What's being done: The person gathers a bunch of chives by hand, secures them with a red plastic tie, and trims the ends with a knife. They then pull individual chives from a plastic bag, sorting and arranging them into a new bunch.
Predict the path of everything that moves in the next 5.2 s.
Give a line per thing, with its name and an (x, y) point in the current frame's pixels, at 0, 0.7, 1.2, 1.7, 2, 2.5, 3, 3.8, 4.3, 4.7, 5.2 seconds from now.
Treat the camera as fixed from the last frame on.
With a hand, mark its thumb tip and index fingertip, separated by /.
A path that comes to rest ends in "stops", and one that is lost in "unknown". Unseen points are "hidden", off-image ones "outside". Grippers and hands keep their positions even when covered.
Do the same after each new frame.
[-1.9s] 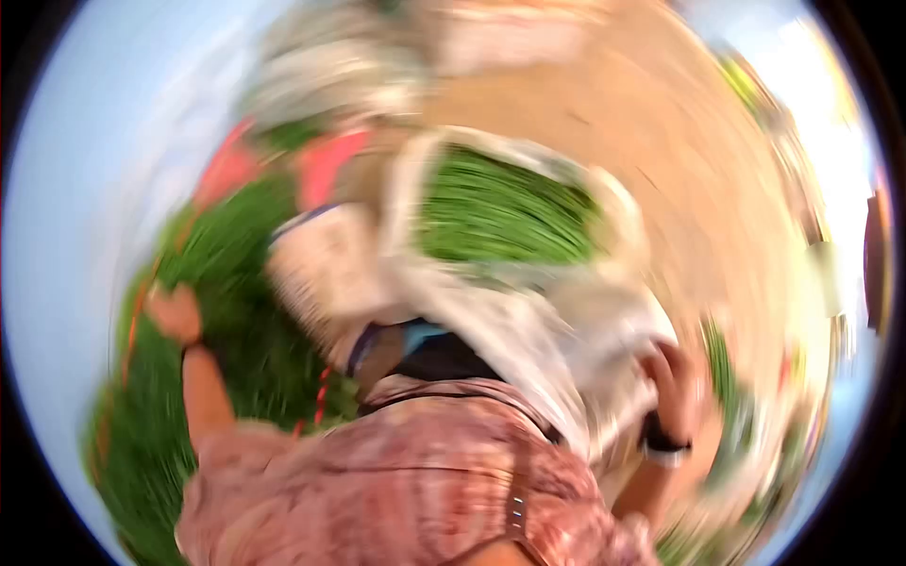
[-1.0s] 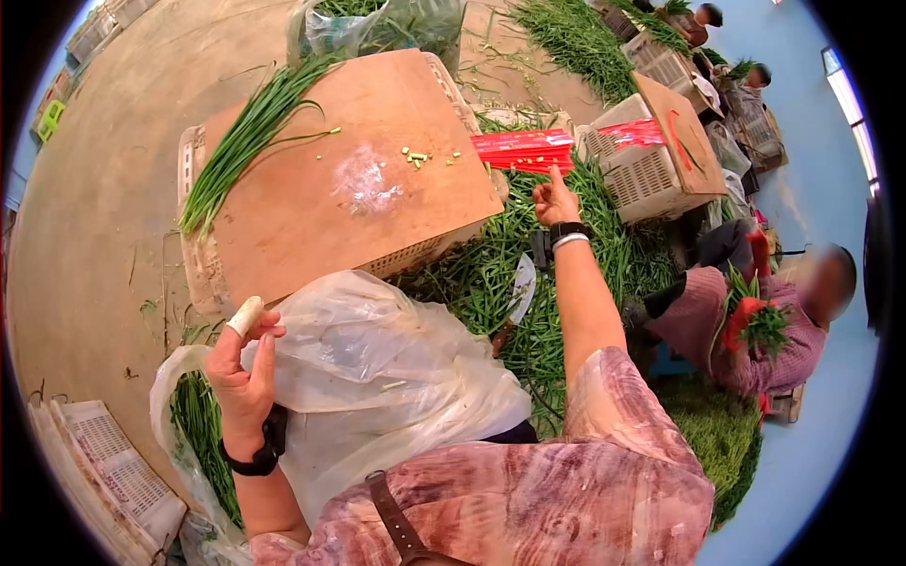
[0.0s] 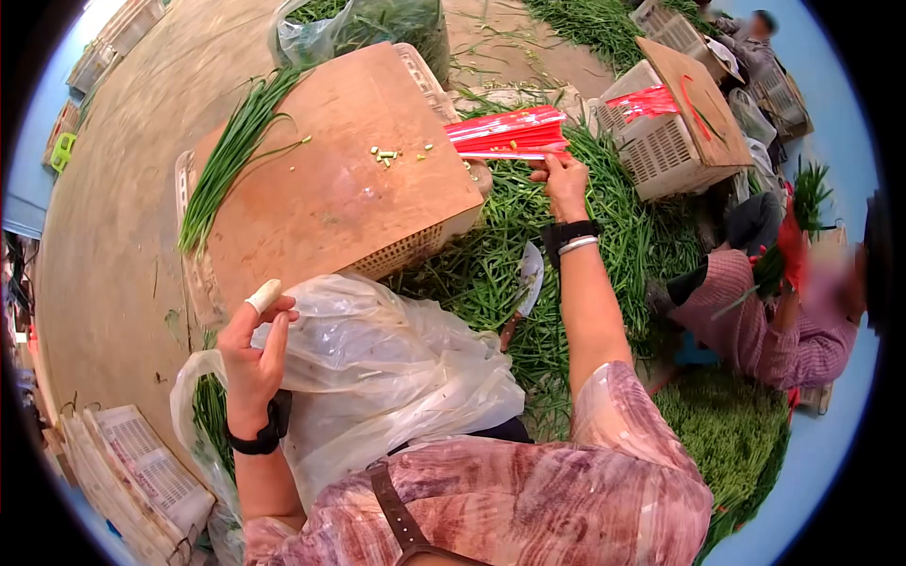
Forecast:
red plastic tie: (507, 156) (491, 189) (306, 192) (219, 239) (184, 250) (184, 255) (249, 192) (243, 184) (247, 195) stops
small bunch of trimmed chives: (234, 147) (234, 147) (234, 147) (234, 147) (234, 171) (249, 142) (264, 150) (269, 183) (262, 184) stops
white translucent plastic bag of chives: (207, 422) (207, 422) (207, 422) (207, 422) (207, 422) (207, 422) (207, 422) (207, 422) (207, 422) (226, 456) (218, 449)
left hand: (281, 317)/(277, 286) (398, 288)/(409, 286) (276, 294)/(305, 289) (243, 305)/(253, 296) (216, 310)/(222, 296) (210, 306)/(215, 291) (266, 243)/(275, 238) (260, 240)/(276, 244) (208, 420)/(210, 422) (202, 403)/(190, 402) (215, 405)/(206, 401)
right hand: (546, 151)/(539, 147) (557, 73)/(540, 71) (287, 70)/(277, 78) (186, 153)/(176, 127) (231, 184)/(190, 173) (240, 152)/(230, 146) (264, 155)/(259, 151) (268, 206)/(233, 178) (199, 229)/(172, 218) (189, 417)/(186, 418) (196, 381)/(188, 378)

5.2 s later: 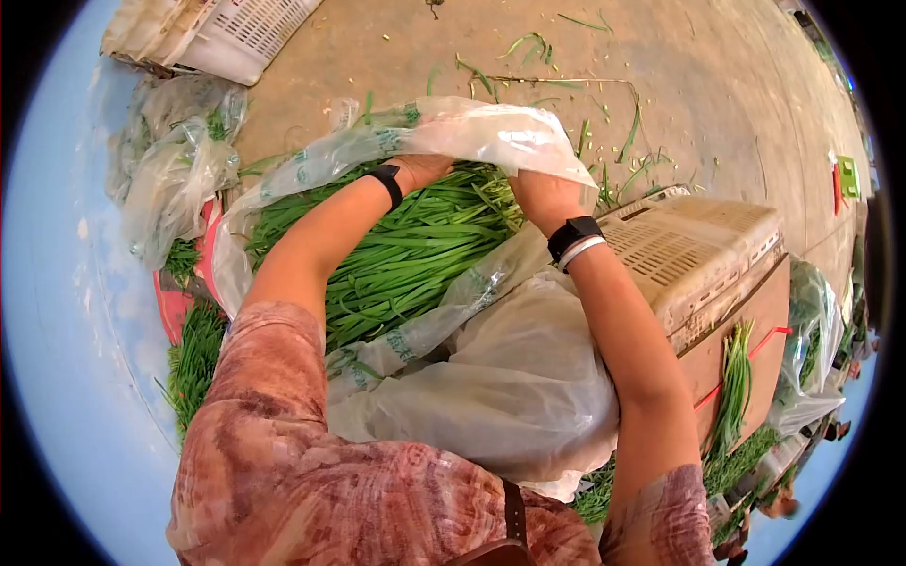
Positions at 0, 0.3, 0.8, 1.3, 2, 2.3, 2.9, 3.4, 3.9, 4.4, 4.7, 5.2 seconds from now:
large bunch of untrimmed chives: hidden hidden hidden hidden hidden hidden (428, 182) (400, 170) (396, 194) (368, 222) (300, 296) (443, 565)
white translucent plastic bag of chives: (408, 241) (407, 235) (412, 237) (410, 242) (418, 228) (420, 230) (400, 243) (381, 243) (369, 247) stops
left hand: (453, 168)/(456, 147) (458, 167)/(467, 119) (450, 170)/(445, 141) (442, 162)/(452, 140) (448, 143)/(454, 127) (453, 152)/(458, 133) (424, 173)/(445, 137) (399, 162)/(418, 129) (413, 190)/(414, 146) (365, 225)/(378, 165) (325, 145)/(349, 146) (291, 76)/(336, 69)
right hand: (519, 171)/(520, 151) (506, 167)/(535, 126) (542, 156)/(539, 149) (551, 184)/(552, 182) (539, 168)/(540, 166) (544, 171)/(545, 170) (546, 178)/(548, 175) (474, 217)/(507, 191) (371, 174)/(454, 134) (363, 178)/(379, 161) (289, 259)/(288, 248) outside

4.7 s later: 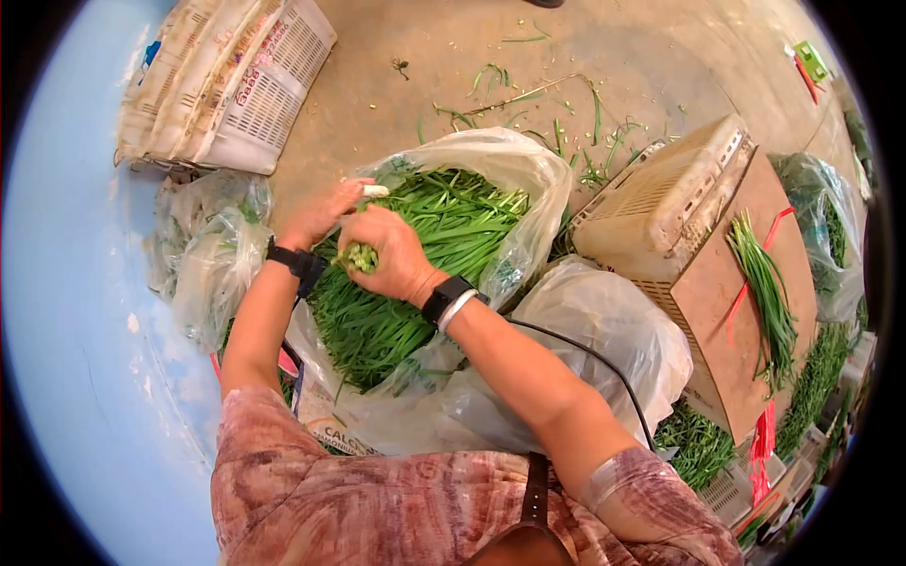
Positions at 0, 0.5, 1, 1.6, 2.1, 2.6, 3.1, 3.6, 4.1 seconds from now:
large bunch of untrimmed chives: (364, 283) (501, 398) (639, 437) (671, 425) (665, 452) (657, 469) (645, 449) (695, 503) (651, 476)
left hand: (357, 187)/(374, 187) (339, 126)/(358, 123) (780, 428)/(774, 353) (416, 288)/(408, 272) (761, 427)/(768, 409) (749, 434)/(767, 425) (582, 246)/(567, 204) (765, 466)/(762, 429) (642, 515)/(687, 498)
right hand: (351, 259)/(350, 247) (628, 291)/(614, 261) unknown

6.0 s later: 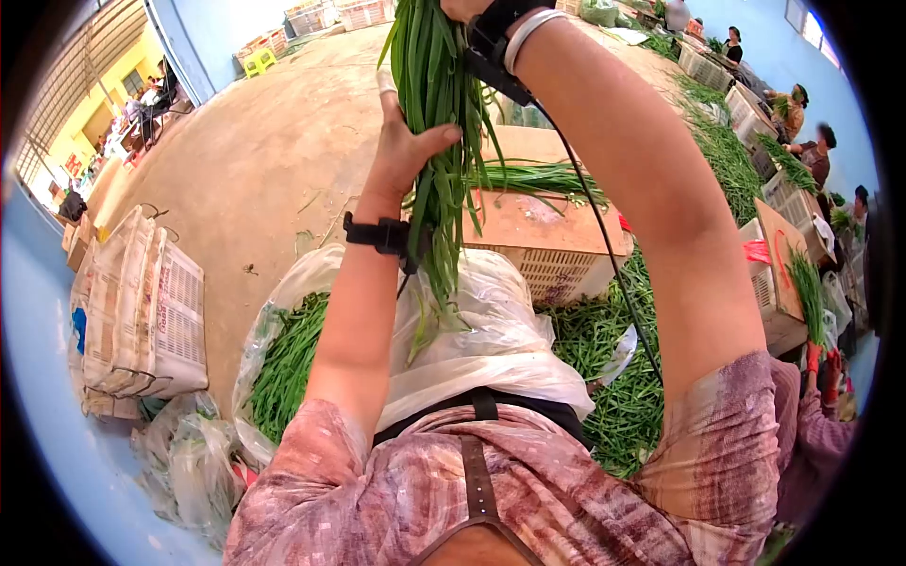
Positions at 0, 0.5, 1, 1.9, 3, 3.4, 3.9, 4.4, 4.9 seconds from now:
large bunch of untrimmed chives: (442, 120) (480, 180) (508, 200) (595, 302) (517, 298) (505, 309) (504, 317) (496, 318) (503, 321)
left hand: (456, 135)/(423, 91) (501, 220)/(512, 204) (517, 245)/(524, 239) (569, 327)/(578, 330) (480, 330)/(486, 340) (481, 334)/(491, 348) (469, 340)/(482, 357) (465, 346)/(479, 352) (467, 350)/(480, 351)
right hand: outside (450, 44)/(463, 50) (513, 76)/(524, 81) (681, 242)/(658, 249) (645, 313)/(640, 302) (568, 308)/(577, 305) (640, 322)/(637, 314) (542, 300)/(553, 275) (613, 280)/(606, 280)

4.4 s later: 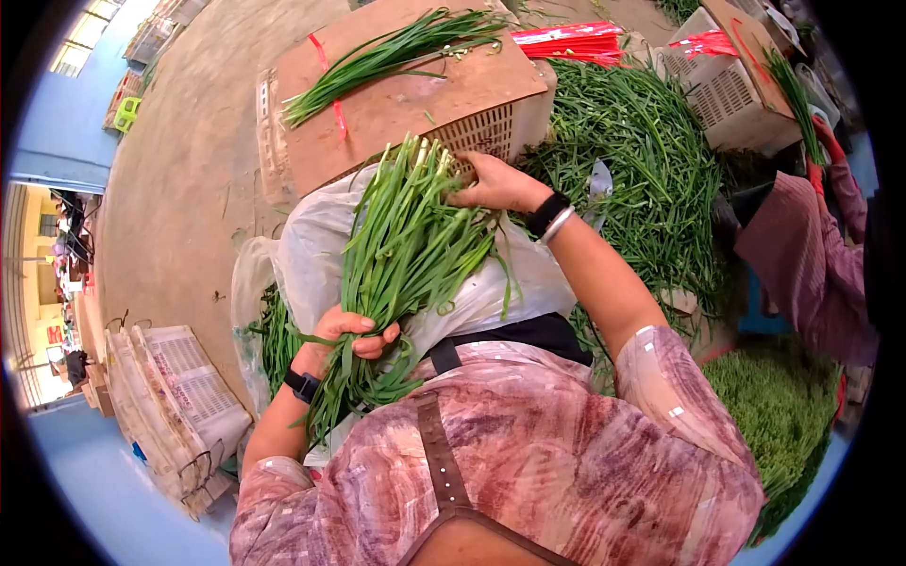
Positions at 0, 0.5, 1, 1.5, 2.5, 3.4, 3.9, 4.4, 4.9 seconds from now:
right hand: (454, 198)/(459, 156) (534, 135)/(525, 138) (496, 208)/(491, 203) (607, 163)/(625, 158) (501, 207)/(500, 202) (529, 205)/(523, 199) (478, 220)/(475, 214) (500, 180)/(499, 187) (548, 151)/(552, 144)

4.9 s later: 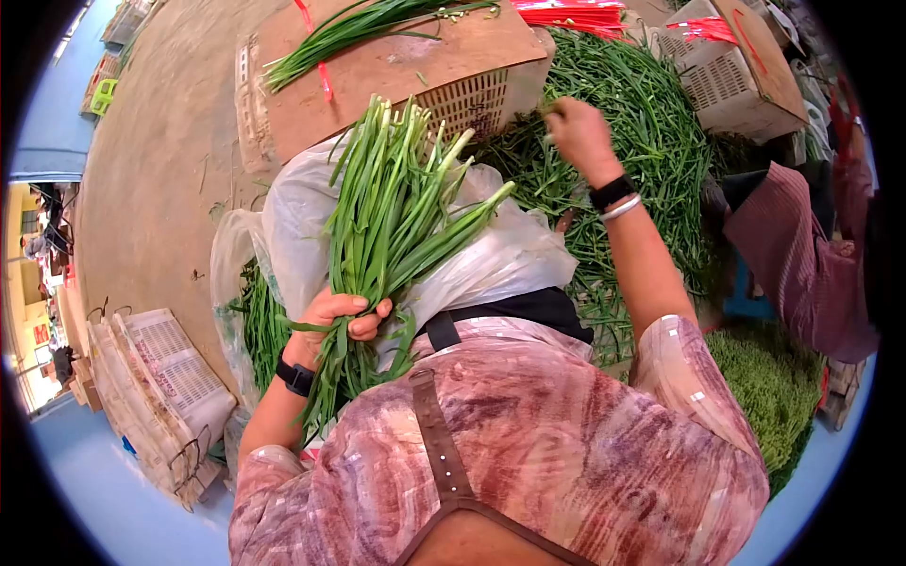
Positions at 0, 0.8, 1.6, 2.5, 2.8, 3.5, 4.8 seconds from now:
left hand: (362, 297)/(386, 286) (363, 297)/(387, 275) (357, 299)/(389, 295) (369, 295)/(395, 276) (368, 294)/(395, 276) (368, 293)/(394, 278) (361, 303)/(390, 268)
right hand: (548, 117)/(552, 111) (557, 140)/(556, 148) (573, 171)/(582, 161) (540, 171)/(539, 172) (649, 148)/(659, 140) (541, 202)/(543, 196) (593, 122)/(609, 108)

